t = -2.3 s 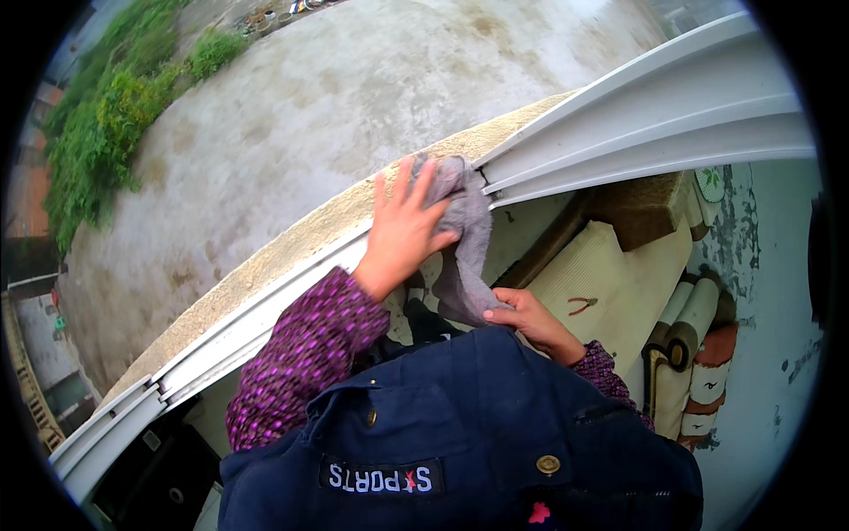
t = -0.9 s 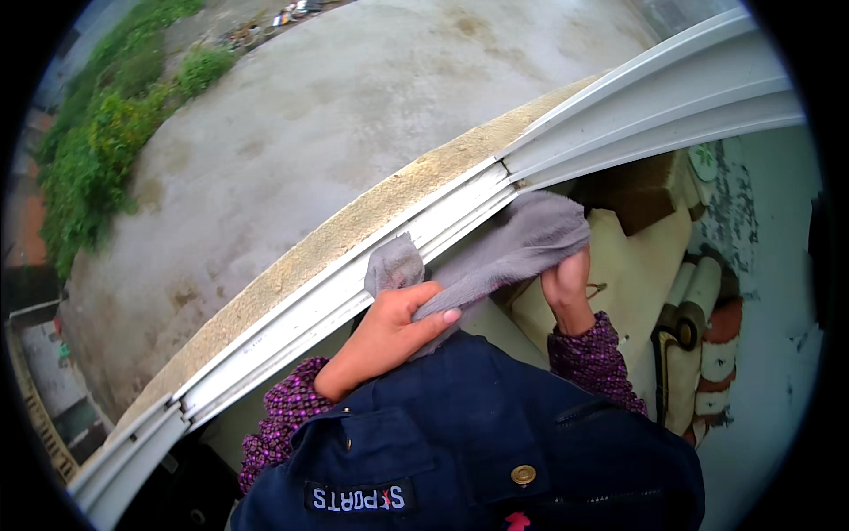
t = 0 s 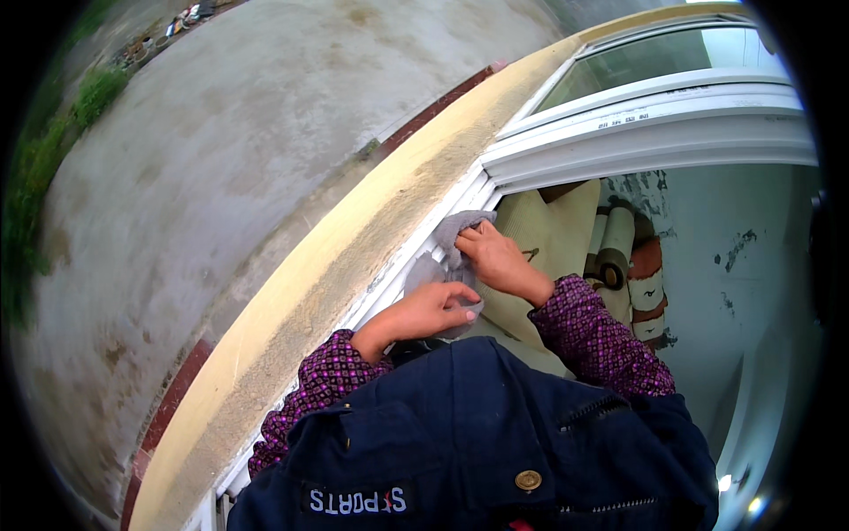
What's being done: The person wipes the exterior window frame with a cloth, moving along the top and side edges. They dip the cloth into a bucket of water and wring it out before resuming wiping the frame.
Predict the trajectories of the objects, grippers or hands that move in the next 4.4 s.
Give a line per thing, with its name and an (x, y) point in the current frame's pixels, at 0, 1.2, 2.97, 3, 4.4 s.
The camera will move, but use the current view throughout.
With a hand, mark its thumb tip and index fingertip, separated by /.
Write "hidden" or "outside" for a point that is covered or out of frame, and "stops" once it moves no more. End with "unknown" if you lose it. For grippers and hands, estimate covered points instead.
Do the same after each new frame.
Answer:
gray cleaning cloth: (448, 259) (447, 259) (424, 274) (425, 274) (361, 340)
left hand: (471, 318)/(475, 300) (451, 303)/(461, 279) (458, 337)/(476, 314) (465, 343)/(483, 317) (287, 430)/(259, 429)
right hand: (473, 249)/(463, 242) (465, 244)/(454, 228) (440, 286)/(419, 258) (445, 278)/(427, 246) (418, 278)/(417, 245)

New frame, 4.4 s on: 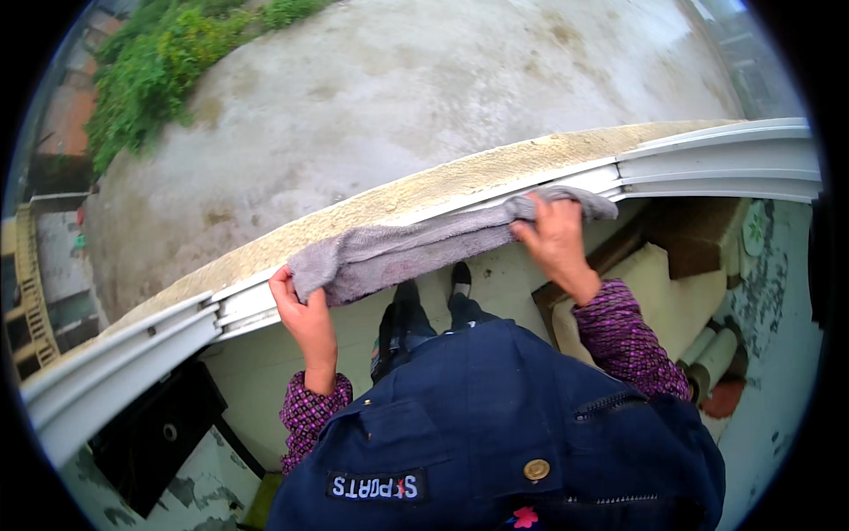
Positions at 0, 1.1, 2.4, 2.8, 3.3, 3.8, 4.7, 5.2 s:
gray cleaning cloth: (431, 246) (566, 204) (363, 264) (273, 309) (235, 344) (325, 326) (352, 276) (364, 274)
left hand: (312, 283)/(291, 266) (565, 242)/(563, 194) (362, 279)/(343, 264) (272, 325)/(246, 311) (251, 391)/(219, 389) (261, 397)/(231, 400) (224, 349)/(223, 350) (252, 343)/(243, 329)
right hand: (515, 231)/(527, 197) (595, 195)/(592, 174) (411, 296)/(375, 265) (300, 324)/(265, 287) (262, 322)/(238, 307) (421, 247)/(415, 229) (466, 188)/(463, 180) (470, 205)/(468, 192)

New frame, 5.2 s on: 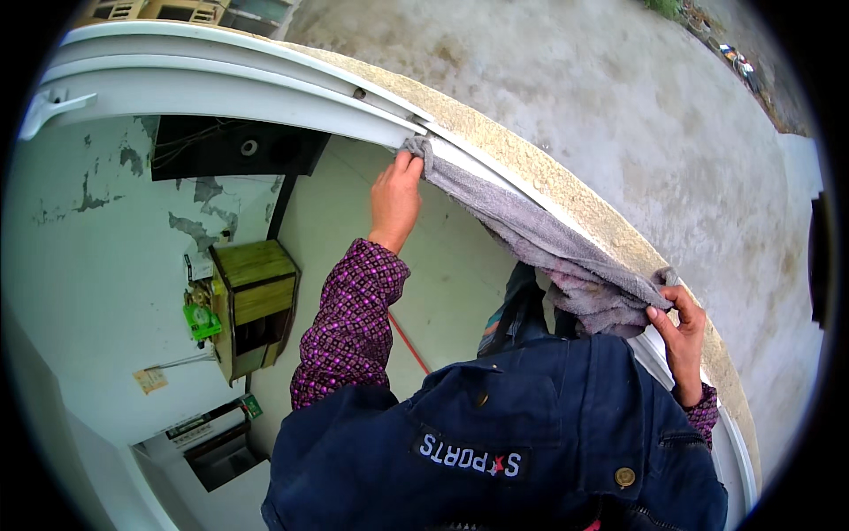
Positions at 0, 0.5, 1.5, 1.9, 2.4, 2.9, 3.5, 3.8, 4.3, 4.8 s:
gray cleaning cloth: (550, 252) (588, 288) (596, 287) (554, 258) (565, 270) (544, 264) (599, 296) (576, 301) (452, 301) (463, 242)
left hand: (410, 181)/(418, 166) (502, 250)/(510, 242) (502, 245)/(501, 240) (413, 185)/(413, 170) (471, 213)/(467, 194) (429, 184)/(427, 177) (523, 260)/(522, 254) (492, 274)/(496, 258) (422, 258)/(424, 236) (432, 190)/(420, 173)
right hand: (651, 311)/(659, 302) (687, 315)/(685, 306) (668, 313)/(666, 300) (654, 305)/(655, 292) (646, 309)/(640, 298) (633, 297)/(629, 286) (661, 308)/(657, 294) (654, 335)/(652, 319) (609, 371)/(606, 357) (587, 315)/(584, 300)

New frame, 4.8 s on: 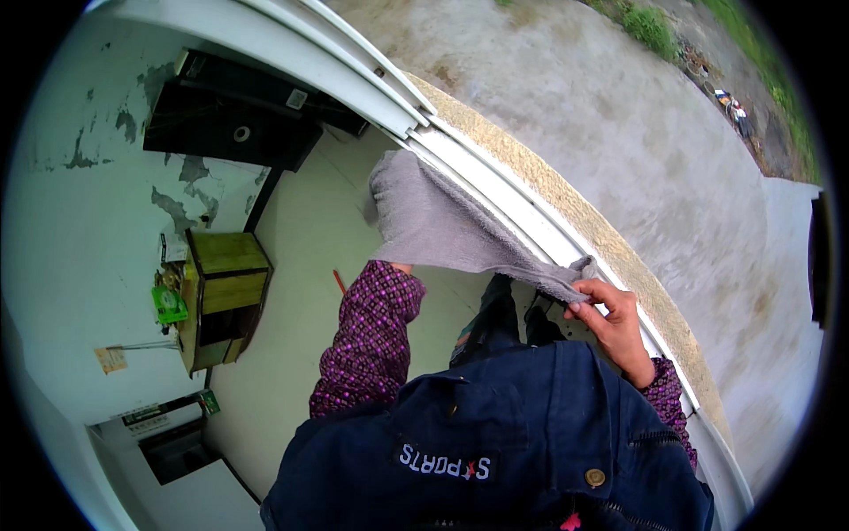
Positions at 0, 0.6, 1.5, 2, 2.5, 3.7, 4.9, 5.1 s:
gray cleaning cloth: (458, 230) (508, 273) (456, 212) (513, 282) (441, 202) (526, 328) (620, 403) (627, 435)
left hand: (429, 181)/(419, 164) (521, 256)/(520, 244) (445, 181)/(434, 164) (542, 276)/(528, 245) (421, 164)/(410, 151) (455, 302)/(467, 284) (638, 425)/(654, 415) (639, 453)/(659, 449)
right hand: (576, 306)/(574, 291) (584, 310)/(584, 296) (567, 297)/(566, 283) (584, 299)/(579, 287) (554, 282)/(547, 273) (630, 443)/(635, 452) (621, 452)/(639, 447) (640, 503)/(650, 506)

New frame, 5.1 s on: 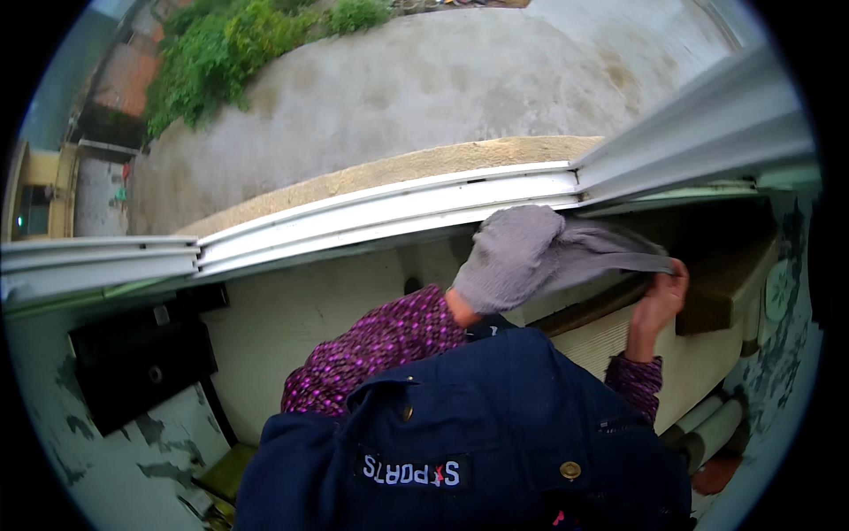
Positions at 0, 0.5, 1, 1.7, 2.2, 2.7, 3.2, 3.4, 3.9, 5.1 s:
gray cleaning cloth: (544, 256) (508, 302) (457, 282) (469, 284) (408, 272) (393, 254) (477, 278) (485, 268) (511, 257) (485, 259)
left hand: (553, 250)/(559, 224) (456, 301)/(461, 281) (374, 318)/(373, 308) (437, 294)/(437, 290) (406, 293)/(406, 295) (354, 274)/(357, 277) (429, 275)/(451, 268) (449, 266)/(461, 262) (456, 276)/(471, 267) (453, 268)/(469, 268)
right hand: (660, 272)/(672, 261) (583, 299)/(602, 277) (558, 292)/(569, 267) (569, 258)/(579, 242) (434, 252)/(443, 245) (461, 262)/(467, 239) (586, 234)/(594, 239) (581, 239)/(590, 241) (638, 243)/(653, 235) (552, 228)/(561, 226)

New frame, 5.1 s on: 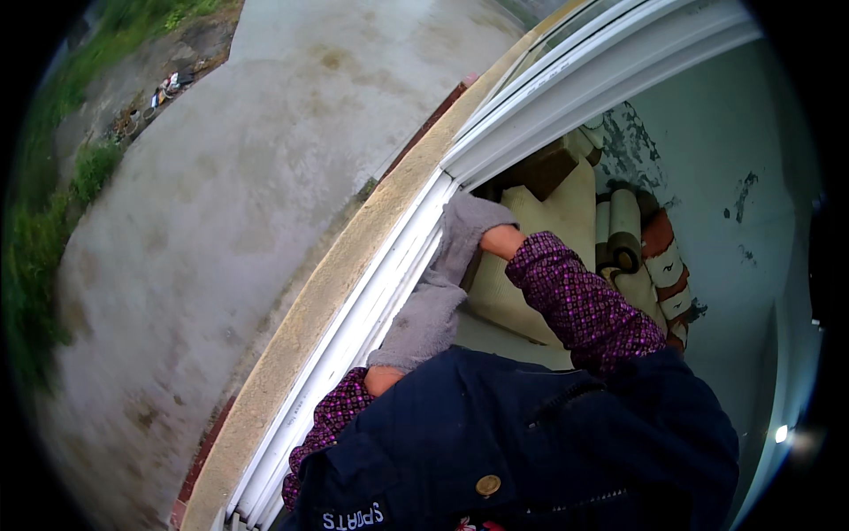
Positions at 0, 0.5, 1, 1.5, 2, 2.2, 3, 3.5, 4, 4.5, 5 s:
gray cleaning cloth: (440, 281) (432, 278) (426, 283) (419, 290) (428, 284) (431, 284) (478, 265) (455, 287) (456, 281) (451, 305) (503, 308)
left hand: (447, 305)/(455, 295) (444, 302)/(446, 280) (432, 306)/(440, 284) (430, 310)/(441, 290) (436, 295)/(441, 283) (432, 298)/(440, 284) (465, 312)/(448, 296) (459, 288)/(438, 276) (453, 301)/(431, 285) (446, 353)/(417, 341) (539, 268)/(530, 242)
right hand: (452, 221)/(453, 214) (447, 233)/(448, 224) (446, 229)/(449, 222) (460, 213)/(455, 205) (452, 224)/(456, 217) (457, 246)/(452, 234) unknown

